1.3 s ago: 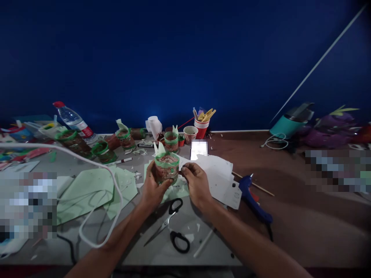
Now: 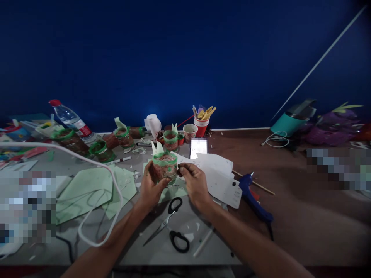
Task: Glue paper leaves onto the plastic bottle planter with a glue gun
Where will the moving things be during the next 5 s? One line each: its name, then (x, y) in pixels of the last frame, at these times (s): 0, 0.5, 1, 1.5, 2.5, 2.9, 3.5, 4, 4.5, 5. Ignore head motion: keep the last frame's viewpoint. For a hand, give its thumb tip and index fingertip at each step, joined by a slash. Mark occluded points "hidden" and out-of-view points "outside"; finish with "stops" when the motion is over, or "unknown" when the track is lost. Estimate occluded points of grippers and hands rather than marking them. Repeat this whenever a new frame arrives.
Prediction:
brown and green plastic bottle planter: (165, 168) (168, 169) (169, 171) (165, 167) (169, 171) (158, 164) (148, 157) (147, 157) (143, 158) (143, 158)
left hand: (169, 176)/(157, 160) (173, 181)/(158, 162) (174, 183)/(162, 163) (169, 176)/(159, 160) (171, 180)/(165, 163) (153, 166)/(157, 159) (145, 162)/(147, 155) (143, 160)/(143, 156) (138, 161)/(138, 156) (136, 158)/(139, 155)
right hand: (180, 168)/(178, 169) (178, 170)/(179, 172) (179, 174)/(179, 176) (179, 169)/(176, 168) (180, 175)/(179, 180) (183, 172)/(181, 173) (184, 167)/(182, 171) (181, 172)/(178, 175) (180, 175)/(174, 173) (179, 172)/(174, 166)

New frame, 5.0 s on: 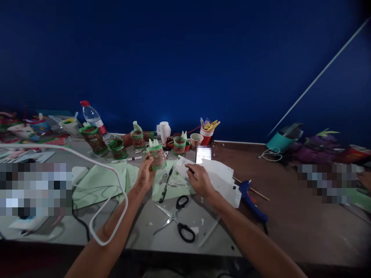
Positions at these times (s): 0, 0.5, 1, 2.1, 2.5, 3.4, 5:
brown and green plastic bottle planter: (157, 157) hidden hidden (161, 160) (161, 162) (162, 162) (167, 163)
blue hot glue gun: (249, 198) (249, 198) (249, 198) (249, 198) (246, 198) (305, 206) (192, 173)
right hand: (189, 172)/(184, 167) (198, 176)/(191, 174) (227, 218)/(222, 218) (252, 215)/(246, 197) (251, 211)/(244, 192) (279, 210)/(292, 202) (184, 181)/(185, 180)

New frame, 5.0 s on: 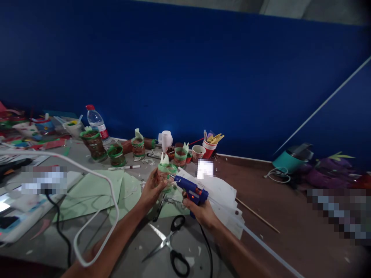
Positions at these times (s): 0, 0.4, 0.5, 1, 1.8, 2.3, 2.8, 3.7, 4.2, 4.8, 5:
blue hot glue gun: (192, 190) (191, 191) (191, 191) (191, 190) (192, 189) (192, 189) (195, 188) (262, 232) (253, 233) stops
left hand: (166, 181)/(161, 168) (168, 180)/(163, 168) (168, 181)/(162, 168) (168, 181)/(163, 168) (168, 179)/(164, 170) (168, 180)/(164, 171) (162, 174)/(162, 170) stops
right hand: (182, 199)/(183, 197) (181, 199)/(183, 199) (181, 199)/(183, 199) (182, 197)/(186, 202) (181, 195)/(186, 198) (181, 195)/(186, 198) (185, 195)/(184, 200) (260, 241)/(261, 228) (258, 234)/(258, 221) (182, 202)/(180, 202) (184, 203)/(181, 204)

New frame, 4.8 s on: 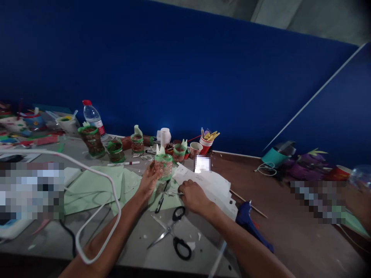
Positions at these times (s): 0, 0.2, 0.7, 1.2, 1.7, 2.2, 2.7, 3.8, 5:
small pale paper leaf: (175, 194) (176, 196) (184, 173) (176, 166) (178, 170) (177, 170) (180, 172) (182, 174) (183, 171)
left hand: (163, 169)/(163, 161) (165, 170)/(164, 162) (165, 170)/(162, 161) (168, 172)/(165, 164) stops
right hand: (182, 195)/(180, 195) (183, 196)/(181, 197) (188, 173)/(187, 174) (180, 169)/(178, 166) (180, 171)/(177, 168) (181, 170)/(178, 168) (182, 166)/(181, 168) (187, 162)/(189, 169) (184, 169)/(179, 166)

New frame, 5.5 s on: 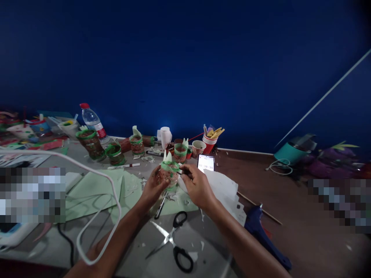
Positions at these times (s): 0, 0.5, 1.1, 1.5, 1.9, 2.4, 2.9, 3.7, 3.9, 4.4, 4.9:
right hand: (183, 175)/(178, 169) (180, 178)/(176, 170) (179, 175)/(174, 176) (180, 176)/(176, 174) (181, 176)/(178, 173) (183, 175)/(179, 172) (179, 170)/(176, 168) (176, 176)/(176, 170) (176, 176)/(175, 170) (174, 177)/(176, 172) (175, 174)/(177, 169)

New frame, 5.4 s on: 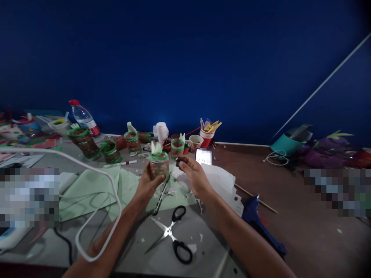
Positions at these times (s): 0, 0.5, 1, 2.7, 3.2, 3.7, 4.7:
left hand: (166, 174)/(159, 161) (161, 170)/(156, 160) (162, 171)/(156, 161) (158, 170)/(158, 160) (157, 170)/(157, 159) unknown
right hand: (179, 163)/(177, 159) (177, 180)/(173, 183) (172, 192)/(171, 192) (195, 197)/(184, 195) (190, 195)/(182, 194) (189, 182)/(180, 182) (187, 183)/(183, 184)

